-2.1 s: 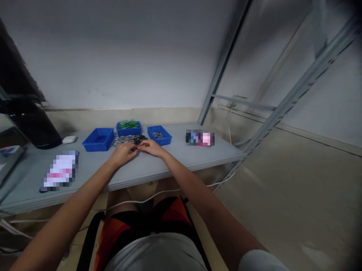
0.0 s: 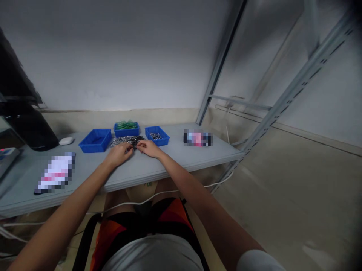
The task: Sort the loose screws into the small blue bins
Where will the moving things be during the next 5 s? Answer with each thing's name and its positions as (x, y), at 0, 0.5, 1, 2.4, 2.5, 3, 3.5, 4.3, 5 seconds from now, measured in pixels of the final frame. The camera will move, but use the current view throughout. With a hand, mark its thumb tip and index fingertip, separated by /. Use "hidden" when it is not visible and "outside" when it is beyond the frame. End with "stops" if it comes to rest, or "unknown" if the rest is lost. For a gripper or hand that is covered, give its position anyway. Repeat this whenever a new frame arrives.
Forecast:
small dark screws: hidden hidden hidden (135, 149) (135, 149) (134, 149) (132, 151) (116, 147) hidden
left hand: (133, 149)/(133, 149) (133, 149)/(133, 149) (131, 149)/(132, 149) (134, 151)/(135, 150) (134, 151)/(135, 150) (133, 152)/(134, 151) (130, 153)/(131, 154) (118, 148)/(119, 149) (109, 135)/(107, 134)
right hand: (137, 148)/(137, 149) (137, 147)/(137, 148) (140, 149)/(137, 149) (140, 149)/(136, 150) (140, 150)/(136, 151) (139, 150)/(135, 151) (138, 156)/(134, 155) (134, 152)/(132, 150) (130, 153)/(127, 154)

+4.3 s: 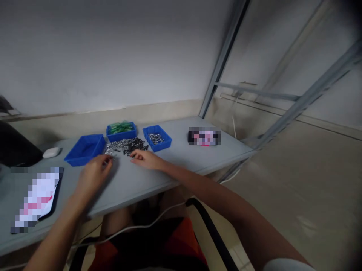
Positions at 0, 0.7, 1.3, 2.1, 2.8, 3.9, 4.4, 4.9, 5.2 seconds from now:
left hand: (112, 161)/(113, 160) (99, 145)/(97, 143) (123, 160)/(125, 157) (119, 159)/(119, 159) (115, 159)/(115, 158) (121, 155)/(125, 154) (125, 156)/(127, 153) (126, 158)/(127, 156) (126, 158)/(127, 156)
right hand: (132, 162)/(129, 159) (127, 162)/(124, 163) (132, 158)/(128, 154) (133, 158)/(130, 157) (133, 158)/(131, 157) (133, 153)/(129, 148) (131, 154)/(130, 154) (130, 156)/(128, 156) (130, 157)/(127, 156)

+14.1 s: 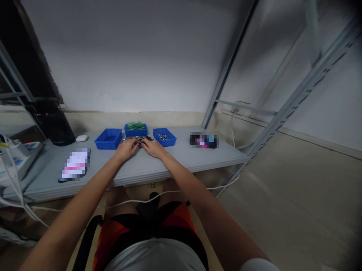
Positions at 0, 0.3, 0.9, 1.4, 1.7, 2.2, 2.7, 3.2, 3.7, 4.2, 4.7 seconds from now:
small silver screws: hidden hidden hidden hidden hidden hidden (144, 141) (143, 142) (151, 137) (162, 136) hidden
left hand: (139, 144)/(139, 145) (138, 145)/(139, 145) (139, 145)/(139, 145) (140, 145)/(141, 144) (139, 144)/(139, 144) (140, 146)/(140, 145) (136, 143)/(137, 144) (135, 142)/(136, 143) (134, 147)/(136, 147) stops
right hand: (142, 145)/(141, 143) (143, 144)/(142, 145) (143, 144)/(142, 144) (142, 146)/(141, 145) (142, 145)/(141, 143) (142, 146)/(141, 146) (144, 142)/(143, 143) (145, 146)/(141, 146) (152, 138)/(148, 137) (160, 136)/(160, 135) (159, 137)/(160, 137)

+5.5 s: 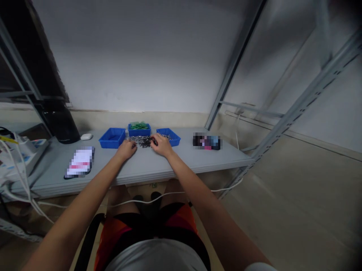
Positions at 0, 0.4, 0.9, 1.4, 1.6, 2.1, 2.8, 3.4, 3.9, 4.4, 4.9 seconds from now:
left hand: (136, 147)/(136, 147) (134, 147)/(136, 147) (138, 143)/(140, 143) (139, 144)/(141, 145) (139, 145)/(141, 145) (141, 146)/(142, 146) (143, 145)/(143, 145) (143, 146)/(142, 147) (145, 148)/(143, 148) (141, 146)/(142, 146) (142, 146)/(143, 146)
right hand: (152, 141)/(149, 138) (150, 145)/(148, 144) (149, 144)/(148, 144) (147, 146)/(147, 147) (147, 146)/(146, 146) (147, 145)/(146, 146) (146, 147)/(145, 147) (145, 145)/(146, 147) (145, 148)/(144, 147) (145, 146)/(144, 145) (146, 145)/(146, 145)

